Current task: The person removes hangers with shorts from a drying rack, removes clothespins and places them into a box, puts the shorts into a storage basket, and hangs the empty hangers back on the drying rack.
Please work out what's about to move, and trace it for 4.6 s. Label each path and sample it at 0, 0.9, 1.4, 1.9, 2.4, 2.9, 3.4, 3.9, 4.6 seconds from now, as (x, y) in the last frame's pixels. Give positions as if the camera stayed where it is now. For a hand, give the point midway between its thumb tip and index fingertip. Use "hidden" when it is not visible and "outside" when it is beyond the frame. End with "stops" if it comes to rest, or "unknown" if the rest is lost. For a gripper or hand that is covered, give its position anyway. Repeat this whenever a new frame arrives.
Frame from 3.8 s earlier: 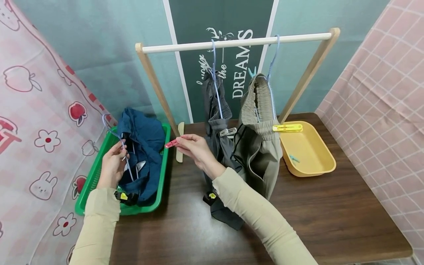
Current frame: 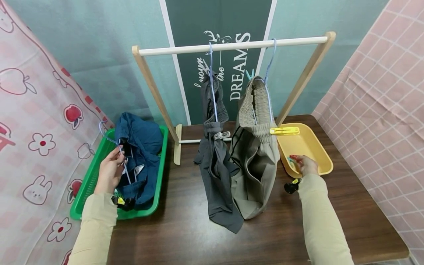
blue shorts: (141, 158) (140, 159) (140, 158) (140, 159) (140, 159) (139, 160) (140, 159) (138, 152) (134, 148)
blue wire hanger: (122, 153) (121, 154) (121, 153) (121, 153) (120, 154) (121, 155) (121, 153) (118, 144) (114, 133)
left hand: (124, 148) (123, 150) (124, 150) (121, 151) (118, 149) (121, 150) (121, 148) (117, 139) (115, 130)

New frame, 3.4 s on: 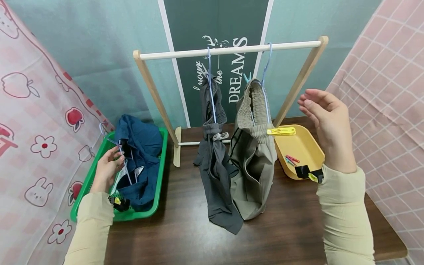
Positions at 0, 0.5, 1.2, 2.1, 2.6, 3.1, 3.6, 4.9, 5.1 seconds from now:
blue shorts: (140, 161) (139, 154) (134, 149) (136, 151) (134, 152) (132, 155) (132, 159) (138, 164) (138, 164)
blue wire hanger: (122, 155) (118, 146) (115, 135) (116, 140) (115, 147) (109, 151) (110, 158) (121, 157) (121, 157)
left hand: (122, 150) (118, 141) (116, 132) (114, 133) (111, 134) (106, 137) (108, 146) (118, 149) (120, 147)
right hand: (310, 95) (248, 137) (171, 176) (158, 190) (151, 198) (153, 197) (159, 178) (160, 149) (157, 149)

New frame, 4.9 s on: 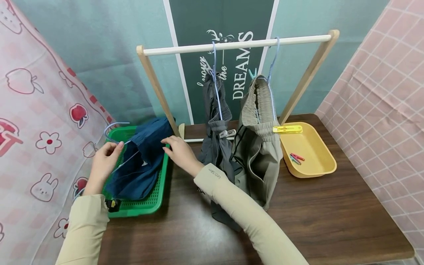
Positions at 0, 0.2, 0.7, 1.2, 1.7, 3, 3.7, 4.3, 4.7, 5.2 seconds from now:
blue wire hanger: (125, 154) (124, 153) (135, 154) (133, 156) (105, 165) (80, 175) (91, 167) (108, 160) (122, 155) (136, 152)
left hand: (121, 146) (124, 144) (136, 147) (134, 149) (106, 152) (63, 166) (76, 155) (97, 146) (116, 142) (132, 138)
right hand: (164, 146) (160, 146) (152, 146) (155, 148) (160, 146) (161, 156) (162, 164) (167, 155) (172, 139) (204, 110)

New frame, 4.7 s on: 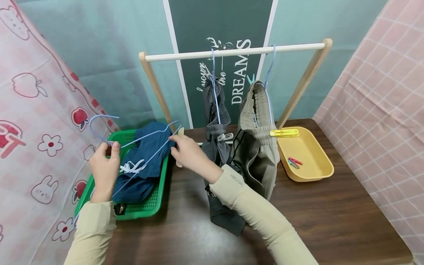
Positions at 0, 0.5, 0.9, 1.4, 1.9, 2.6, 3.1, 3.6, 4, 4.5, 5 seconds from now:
blue wire hanger: (123, 158) (136, 154) (140, 153) (140, 151) (138, 152) (121, 150) (148, 138) (199, 139) (231, 140) (257, 137) (272, 134)
left hand: (117, 145) (133, 141) (136, 140) (133, 140) (130, 140) (108, 133) (136, 120) (191, 125) (225, 129) (258, 126) (271, 123)
right hand: (172, 143) (203, 113) (279, 79) (326, 73) (318, 71) (311, 76) (311, 77) stops

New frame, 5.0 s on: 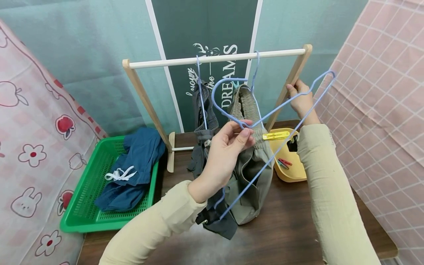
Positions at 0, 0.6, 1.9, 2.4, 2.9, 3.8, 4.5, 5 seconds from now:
blue wire hanger: (256, 138) (266, 142) (276, 122) (281, 121) (279, 113) (275, 112) stops
left hand: (256, 127) (269, 133) (285, 111) (289, 108) (288, 104) (283, 100) (286, 101) (250, 85)

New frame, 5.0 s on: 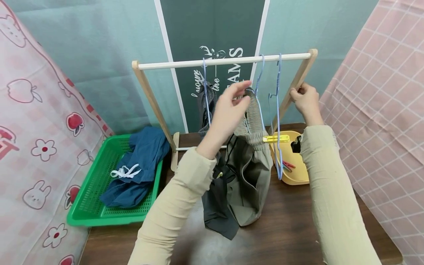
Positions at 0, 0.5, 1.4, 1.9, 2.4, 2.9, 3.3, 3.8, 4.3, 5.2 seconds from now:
dark gray shorts: (216, 177) (216, 177) (209, 162) (208, 161) (203, 153) (194, 148) (185, 153) (173, 151) (166, 156) (123, 151)
blue wire hanger: (206, 96) (206, 96) (206, 97) (201, 96) (194, 88) (187, 96) (173, 105) (135, 115) (118, 126) (24, 137)
gray clothespin: (215, 143) (215, 143) (213, 144) (205, 144) (195, 143) (170, 148) (154, 155) (132, 164) (107, 174) (58, 194)
gray clothespin: hidden hidden hidden hidden (206, 69) (216, 66) (216, 77) (180, 75) (164, 80) (43, 65)
left hand: (254, 88) (210, 96) (215, 107) (209, 106) (201, 102) (185, 108) (163, 117) (127, 129) (108, 141) (26, 162)

